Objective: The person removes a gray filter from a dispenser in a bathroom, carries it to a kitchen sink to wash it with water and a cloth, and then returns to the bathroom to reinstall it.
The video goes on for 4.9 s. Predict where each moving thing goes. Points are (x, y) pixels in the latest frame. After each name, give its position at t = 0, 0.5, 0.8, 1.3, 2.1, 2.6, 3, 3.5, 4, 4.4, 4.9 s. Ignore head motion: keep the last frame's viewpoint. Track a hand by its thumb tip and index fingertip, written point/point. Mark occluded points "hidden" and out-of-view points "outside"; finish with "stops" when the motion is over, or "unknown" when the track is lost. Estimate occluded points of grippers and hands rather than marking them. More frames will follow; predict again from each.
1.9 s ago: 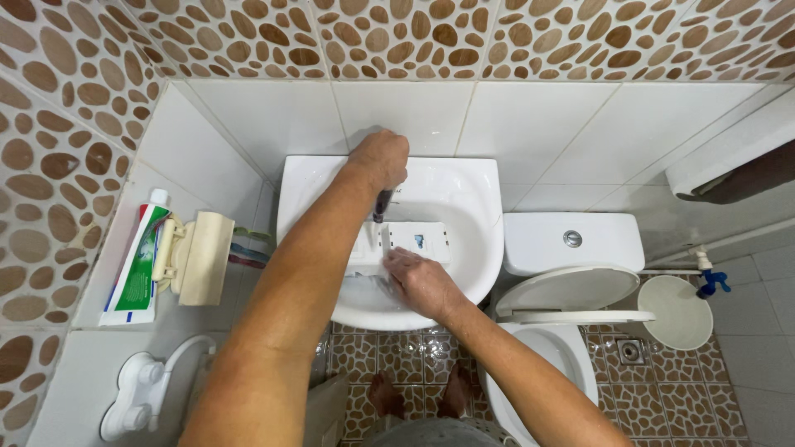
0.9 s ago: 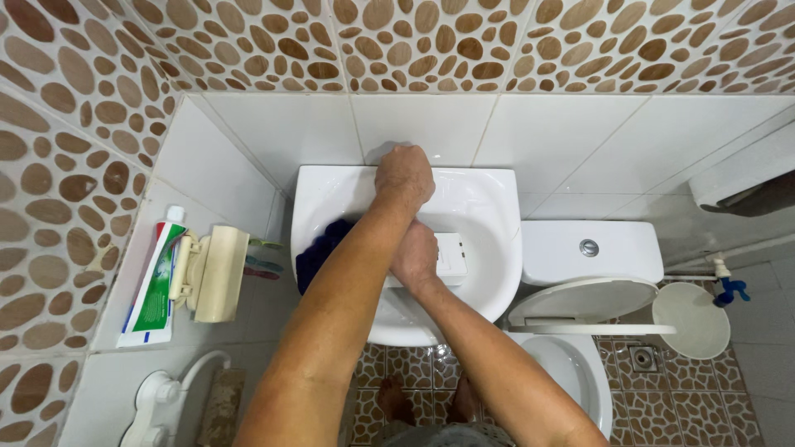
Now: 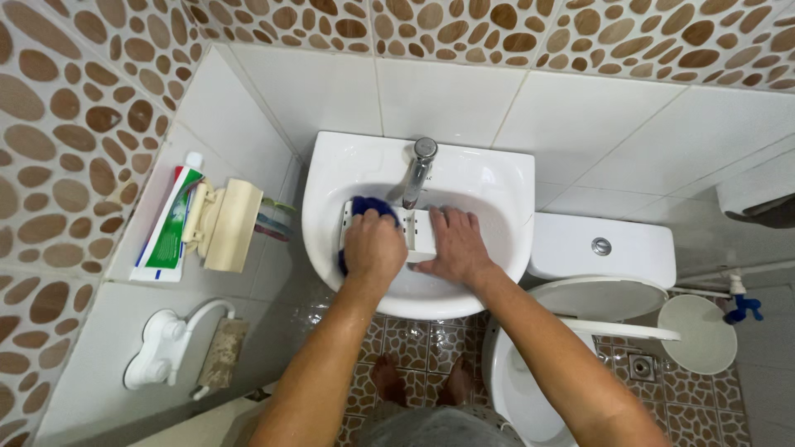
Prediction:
white dispenser box with gray ribbed top: (412, 233) (398, 235) (414, 235) (407, 235) (416, 231) (429, 238) (428, 240) (472, 249) (483, 234) (494, 219) (480, 188)
dark blue cloth: (368, 217) (398, 234) (352, 205) (368, 211) (312, 248) (336, 230) (350, 225) (339, 231) (332, 250) stops
small gray plastic flap: hidden hidden hidden hidden hidden hidden hidden hidden (479, 279) (465, 267) (421, 245)
small gray plastic flap: hidden hidden hidden hidden hidden hidden hidden hidden (438, 214) (453, 194) (437, 161)
left hand: (398, 230)/(389, 230) (430, 237)/(428, 235) (359, 211)/(354, 214) (358, 223)/(354, 221) (278, 234)/(271, 225) (396, 233)/(390, 225) (401, 263)/(403, 253) (385, 257)/(378, 241) (486, 273)/(476, 274) (459, 260)/(454, 256) (418, 244)/(404, 227)
right hand: (420, 271)/(436, 207) (423, 270)/(436, 205) (424, 273)/(439, 208) (432, 275)/(428, 209) (445, 248)/(443, 232) (455, 234)/(451, 229) (420, 231)/(446, 221) (450, 255)/(479, 229) (476, 219)/(519, 227) (482, 209)/(528, 217) (477, 191)/(517, 195)

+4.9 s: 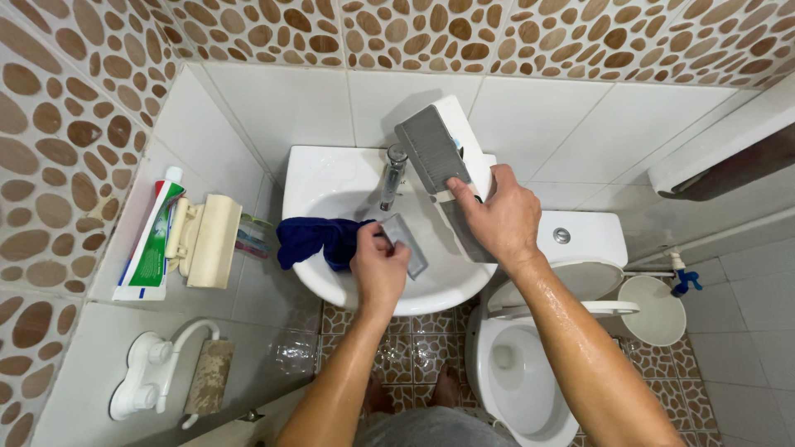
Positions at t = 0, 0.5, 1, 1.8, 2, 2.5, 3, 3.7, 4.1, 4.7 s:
white dispenser box with gray ribbed top: (455, 181) (445, 193) (454, 195) (447, 201) (453, 202) (452, 209) (453, 224) (449, 238) (450, 244) (445, 247)
small gray plastic flap: (404, 245) (437, 250) (444, 250) (451, 258) (460, 254) (457, 261) (447, 276) (441, 288) (442, 295) (438, 298)
small gray plastic flap: (412, 161) (406, 173) (419, 173) (395, 186) (386, 195) (394, 225) (400, 203) (403, 208) (403, 213) (400, 216)
left hand: (401, 244)/(386, 229) (439, 236)/(424, 233) (446, 236)/(434, 248) (416, 193)/(405, 197) (411, 204)/(405, 207) (395, 237)/(374, 221) (409, 216)/(376, 185) (414, 215)/(389, 189) stops
right hand: (452, 185)/(488, 186) (445, 193)/(477, 201) (457, 192)/(485, 199) (442, 211)/(471, 204) (447, 209)/(478, 205) (452, 206)/(479, 204) (451, 216)/(475, 223) (450, 227)/(469, 234) (451, 232)/(464, 241) (447, 237)/(457, 242)

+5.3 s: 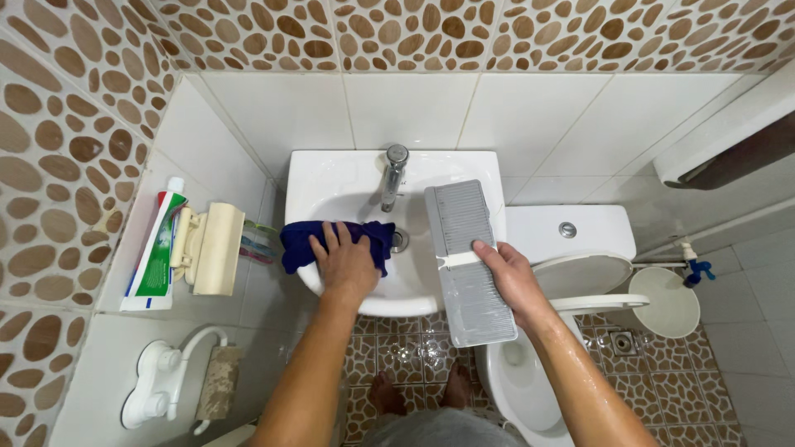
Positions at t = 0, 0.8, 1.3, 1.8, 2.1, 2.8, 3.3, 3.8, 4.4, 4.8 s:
white dispenser box with gray ribbed top: (470, 261) (495, 262) (502, 255) (506, 241) (505, 237) (502, 234) (500, 225) (494, 227) (489, 224) (488, 224)
dark blue cloth: (335, 245) (478, 235) (494, 241) (490, 229) (482, 227) (483, 230) (457, 216) (454, 233) (436, 218) (419, 221)
small gray plastic flap: (452, 308) (481, 311) (522, 299) (536, 271) hidden hidden hidden hidden hidden hidden
small gray plastic flap: (435, 223) hidden hidden hidden hidden hidden hidden hidden hidden (457, 240)
left hand: (377, 255)/(365, 236) (489, 232)/(489, 224) (498, 239)/(495, 234) (487, 216)/(486, 206) (488, 225)/(489, 208) (488, 224)/(494, 221) (472, 201)/(473, 198) (456, 227)/(460, 227) (453, 196)/(455, 196) (437, 193)/(438, 196)
right hand: (479, 243)/(473, 254) (502, 249)/(506, 222) (505, 241)/(489, 213) (508, 223)/(497, 203) (495, 252)/(505, 204) (500, 269)/(503, 202) (493, 262)/(483, 192) stops

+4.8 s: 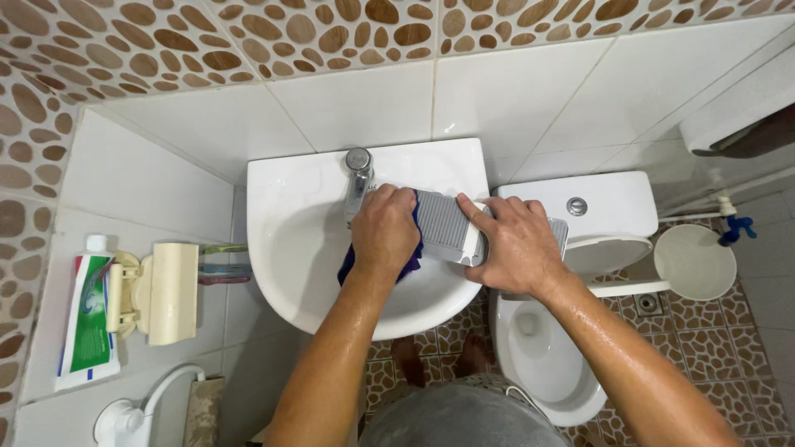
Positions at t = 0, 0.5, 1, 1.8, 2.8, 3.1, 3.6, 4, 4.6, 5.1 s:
white dispenser box with gray ribbed top: (472, 231) (473, 235) (467, 233) (461, 235) (458, 231) (461, 230) (457, 232) stops
dark blue cloth: (385, 242) (394, 263) (412, 274) (411, 261) (408, 269) (376, 245) (397, 256) (408, 249) (412, 262) (407, 270)
left hand: (409, 202)/(411, 204) (399, 246)/(401, 245) (425, 241)/(431, 242) (441, 233)/(447, 235) (413, 253)/(409, 241) (405, 238)/(409, 237) (425, 232)/(428, 232) (439, 224)/(437, 218) (438, 218)/(443, 217) (433, 254)/(430, 249)
right hand: (471, 274)/(463, 196) (467, 278)/(459, 199) (464, 281)/(458, 201) (463, 275)/(451, 197) (459, 277)/(450, 197) (461, 277)/(455, 197) (460, 279)/(447, 201) (462, 277)/(447, 198) (457, 276)/(447, 199) (452, 279)/(457, 198)

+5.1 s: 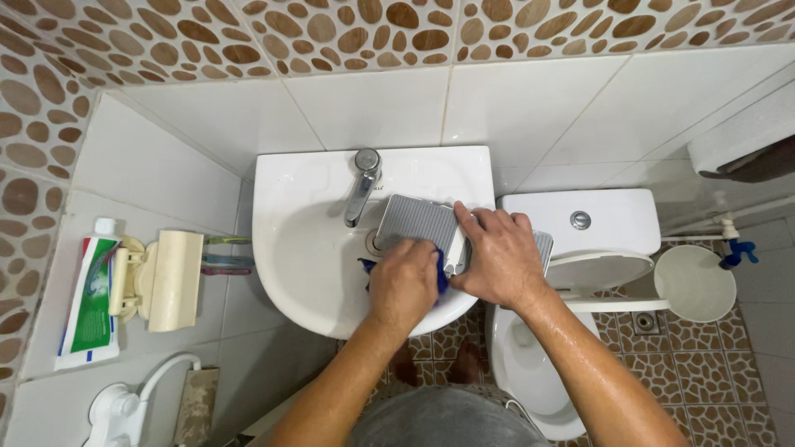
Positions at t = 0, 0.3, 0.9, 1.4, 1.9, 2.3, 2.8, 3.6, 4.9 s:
white dispenser box with gray ribbed top: (460, 238) (460, 236) (462, 235) (463, 234) (461, 237) (473, 242) (462, 243) (444, 245) (426, 247)
dark blue cloth: (410, 271) (401, 273) (399, 270) (396, 253) (387, 243) (452, 266) (454, 277) (464, 276) (448, 286)
small gray plastic flap: hidden hidden (428, 257) (432, 259) (429, 260) hidden hidden (387, 266) (385, 265)
left hand: (436, 256)/(434, 252) (438, 244)/(436, 245) (395, 234)/(396, 232) (408, 227)/(411, 223) (399, 210)/(404, 203) (470, 264)/(473, 258) (473, 262)/(475, 262) (493, 250)/(499, 242) (463, 262)/(463, 255)
right hand: (454, 283)/(463, 202) (456, 279)/(460, 200) (455, 284)/(463, 204) (460, 279)/(463, 202) (460, 283)/(461, 205) (484, 290)/(492, 197) (501, 289)/(530, 209) (496, 286)/(509, 214) (464, 278)/(480, 213)

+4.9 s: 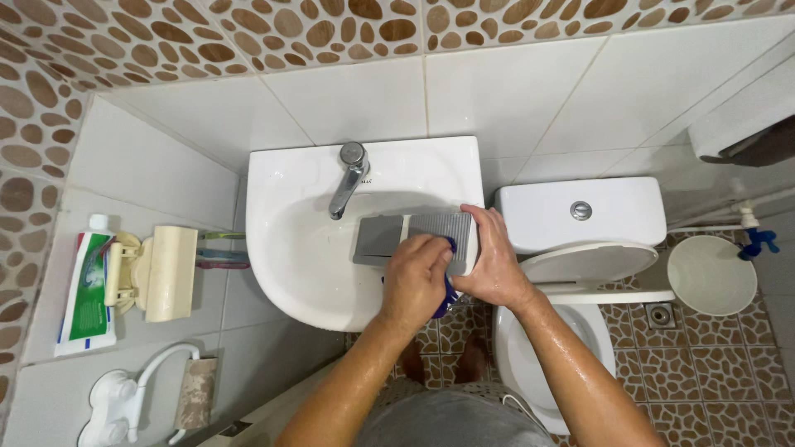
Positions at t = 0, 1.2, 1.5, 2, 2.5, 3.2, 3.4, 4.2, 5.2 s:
white dispenser box with gray ribbed top: (412, 241) (400, 238) (398, 238) (397, 238) (395, 239) (397, 240) (397, 239) (456, 249) outside
dark blue cloth: (432, 279) (401, 265) (412, 274) (399, 262) (402, 267) (388, 272) (360, 271) (351, 258) (351, 258)
small gray plastic flap: hidden hidden hidden hidden hidden (423, 266) (420, 264) (488, 289) outside
small gray plastic flap: (371, 260) (358, 252) (355, 253) (354, 252) (353, 253) (362, 255) (365, 256) (410, 261) outside
left hand: (447, 255)/(447, 247) (438, 243)/(443, 242) (433, 245)/(431, 246) (431, 219)/(435, 215) (431, 225)/(434, 222) (379, 239)/(384, 237) (331, 242)/(328, 240) (405, 223)/(398, 218) (711, 440)/(681, 383)
right hand: (452, 272)/(465, 206) (435, 274)/(453, 210) (434, 270)/(451, 209) (434, 275)/(450, 210) (429, 278)/(449, 209) (428, 281)/(448, 210) (428, 281)/(449, 207) (484, 306)/(554, 247) outside

